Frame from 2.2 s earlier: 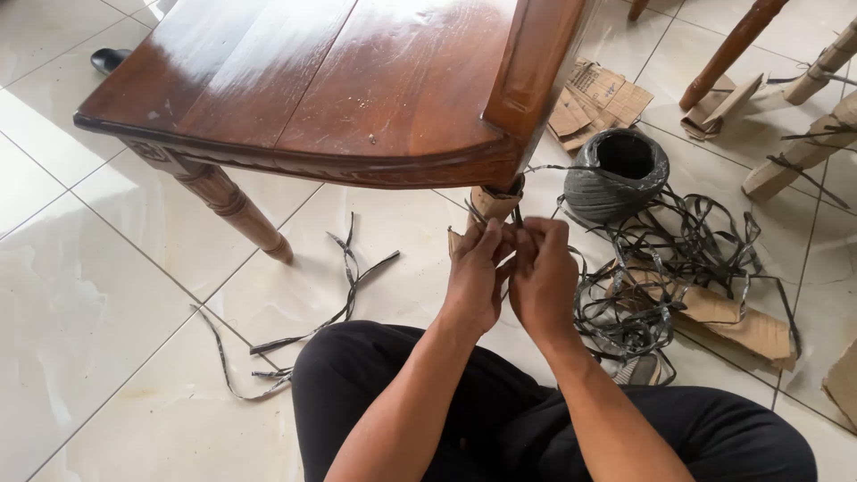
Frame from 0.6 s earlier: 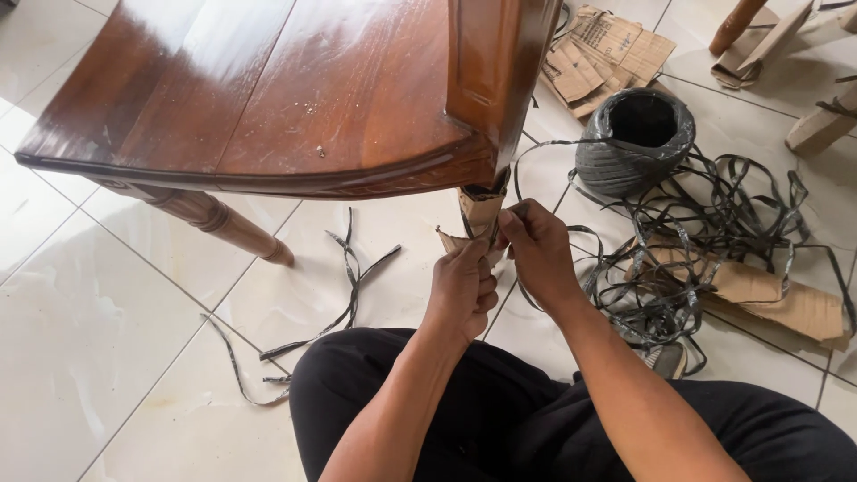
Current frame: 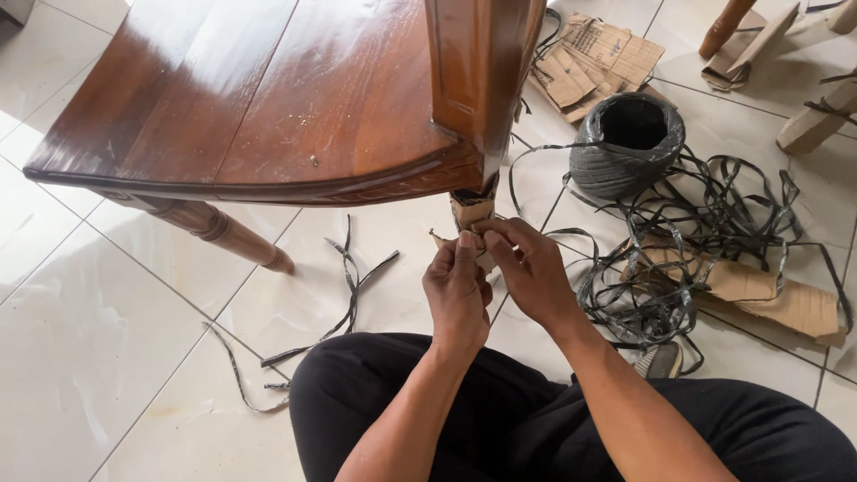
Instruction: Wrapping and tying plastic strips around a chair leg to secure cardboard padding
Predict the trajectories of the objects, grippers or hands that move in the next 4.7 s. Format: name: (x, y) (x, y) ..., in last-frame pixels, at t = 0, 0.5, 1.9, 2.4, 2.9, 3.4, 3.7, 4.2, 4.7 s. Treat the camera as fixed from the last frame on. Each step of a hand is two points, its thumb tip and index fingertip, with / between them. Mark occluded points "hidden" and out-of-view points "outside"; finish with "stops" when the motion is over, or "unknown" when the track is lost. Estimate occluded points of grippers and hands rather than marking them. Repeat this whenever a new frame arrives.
short black plastic strip: (479, 233) (484, 231) (485, 211) (481, 205) (481, 221) (482, 222) (481, 221) (479, 228) (472, 215)
left hand: (466, 235)/(483, 246) (469, 237)/(481, 248) (464, 208)/(458, 235) (458, 200)/(442, 219) (475, 231)/(488, 233) (490, 251)/(494, 261) (471, 235)/(472, 231) (468, 231)/(477, 236) (466, 242)/(480, 220)
right hand: (491, 231)/(474, 223) (496, 239)/(511, 227) (508, 208)/(516, 224) (514, 203)/(508, 208) (518, 250)/(511, 259) (481, 233)/(479, 235) (499, 245)/(493, 240) (501, 255)/(479, 247) (481, 258)/(479, 256)

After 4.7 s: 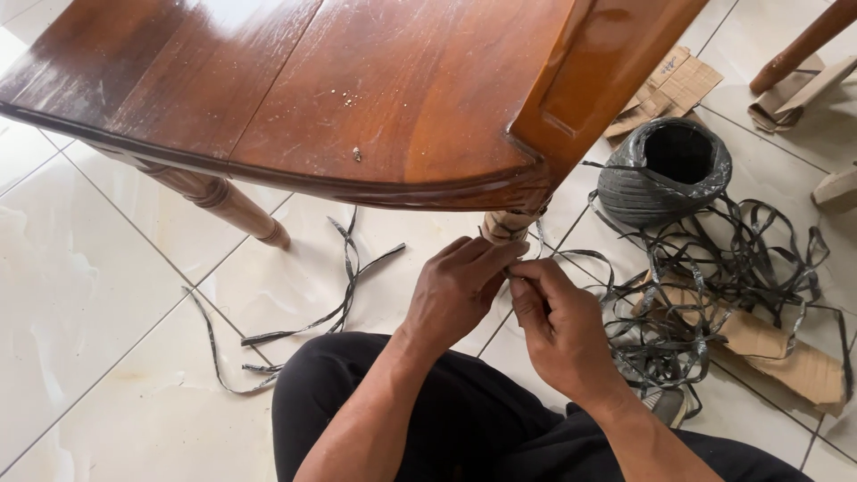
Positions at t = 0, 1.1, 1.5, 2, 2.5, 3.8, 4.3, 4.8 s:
short black plastic strip: (512, 234) (501, 229) (499, 230) (508, 241) (500, 230) (505, 242) (501, 228) (493, 228)
left hand: (497, 262)/(520, 242) (453, 195)/(457, 216) (444, 197)/(460, 217) (491, 240)/(501, 248) (508, 251)/(507, 257) (503, 230)/(495, 247) (497, 233)/(498, 247) (484, 226)/(492, 228)
right hand: (515, 285)/(511, 281) (506, 254)/(497, 254) (525, 254)/(526, 256) (521, 279)/(516, 270) (508, 253)/(503, 234) (510, 261)/(502, 263) (504, 242)/(507, 251) (501, 238)/(494, 227)

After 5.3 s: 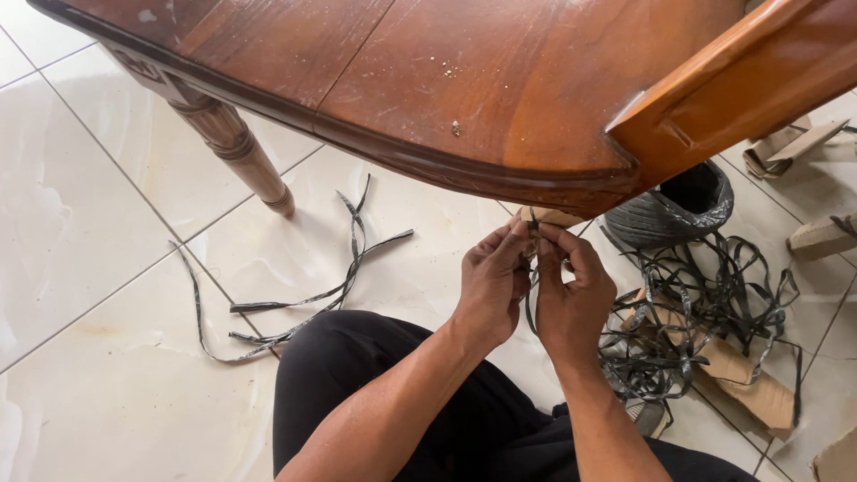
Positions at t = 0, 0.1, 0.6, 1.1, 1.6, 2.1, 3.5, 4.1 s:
left hand: (525, 218)/(534, 224) (528, 219)/(533, 225) (540, 228)/(542, 226) (539, 228)/(543, 228) (525, 213)/(520, 210) (484, 271)/(467, 240) (524, 253)/(513, 226) (506, 254)/(509, 219)
right hand: (540, 239)/(542, 229) (539, 237)/(541, 227) (547, 234)/(548, 232) (553, 236)/(553, 236) (566, 237)/(560, 236) (563, 278)/(596, 238) (493, 241)/(513, 224) (500, 257)/(535, 225)

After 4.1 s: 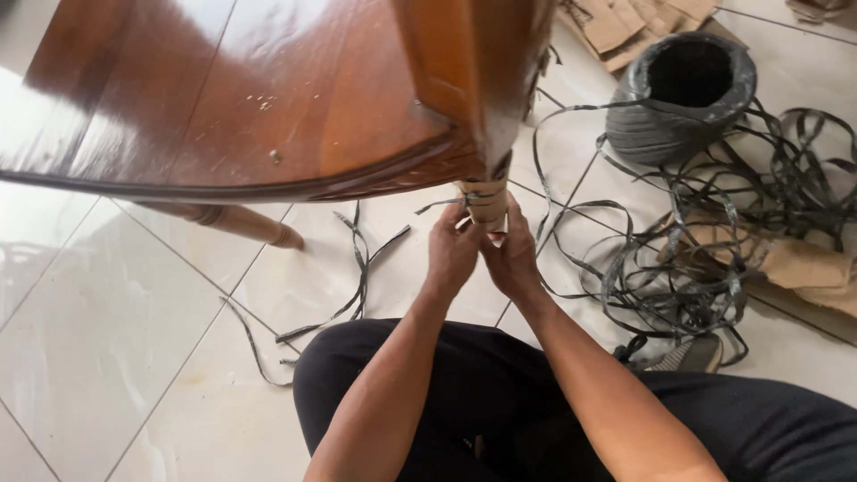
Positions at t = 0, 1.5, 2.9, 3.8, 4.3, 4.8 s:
long black plastic strip: (356, 297) (365, 277) (429, 263) (443, 267) (440, 261) (436, 260)
curved black plastic strip: (362, 240) hidden (381, 298) (296, 293) stops
left hand: (481, 227)/(475, 191) (366, 254)/(361, 259) (427, 240)/(428, 237) (455, 268)/(449, 262) (448, 252)/(446, 245) (444, 248)/(443, 250)
right hand: (475, 232)/(503, 188) (477, 230)/(496, 205) (466, 262)/(468, 282) (444, 256)/(448, 257) (445, 247)/(444, 254) (440, 249)/(440, 249)

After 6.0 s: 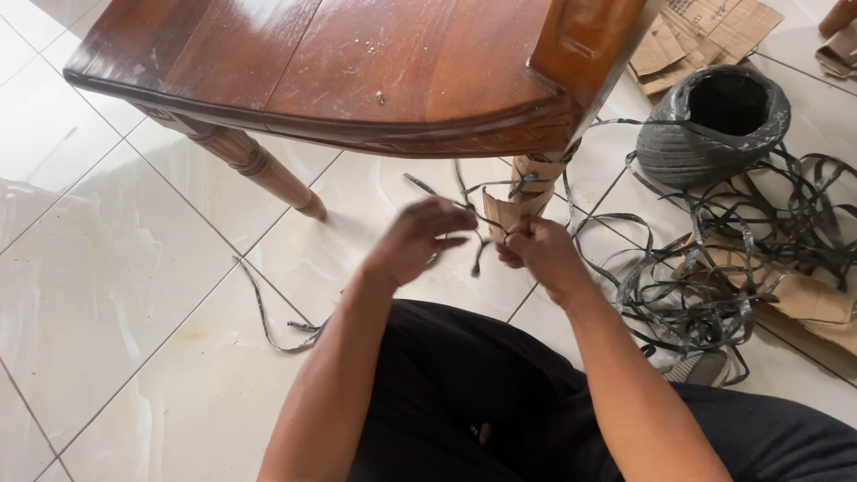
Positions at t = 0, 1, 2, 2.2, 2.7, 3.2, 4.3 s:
long black plastic strip: (501, 230) (502, 267) (537, 223) (552, 251) (556, 251) (554, 259) (537, 241)
left hand: (454, 211)/(457, 214) (487, 263)/(487, 264) (512, 212)/(515, 190) (500, 194)/(504, 191) (513, 172)/(519, 182) (501, 191)/(504, 200) (543, 229)/(537, 238)
right hand: (507, 238)/(503, 238) (516, 264)/(499, 230) (542, 191)/(529, 192) (540, 188)/(528, 193) (546, 187)/(523, 178) (548, 203)/(549, 198) (540, 248)/(526, 252)

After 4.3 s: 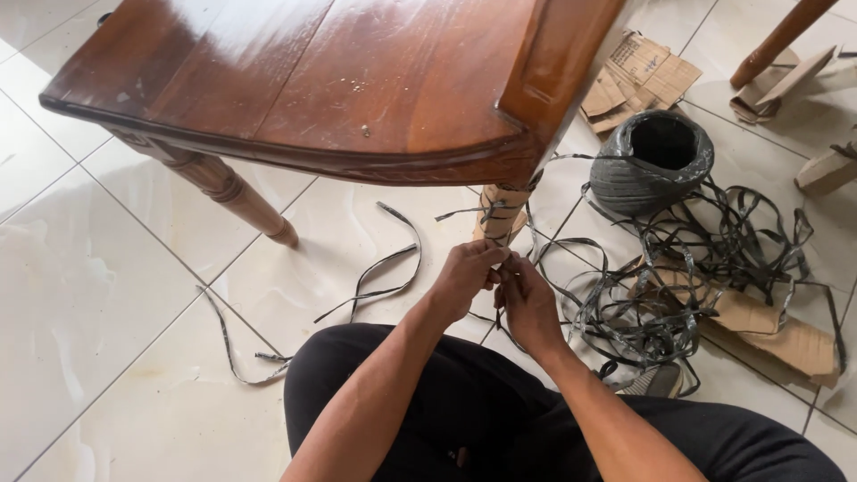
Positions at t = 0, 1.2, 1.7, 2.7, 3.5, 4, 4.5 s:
long black plastic strip: (505, 264) (504, 260) (506, 265) (501, 250) (500, 246) (503, 248) (496, 245)
left hand: (509, 252)/(505, 261) (503, 253)/(504, 264) (506, 255)/(503, 263) (498, 248)/(495, 257) (493, 244)/(502, 249) (491, 243)/(497, 249) (478, 240)/(473, 228)
right hand: (508, 271)/(495, 275) (506, 258)/(504, 277) (513, 275)/(511, 275) (507, 249)/(509, 255) (509, 240)/(510, 239) (526, 236)/(527, 241) (501, 253)/(519, 266)

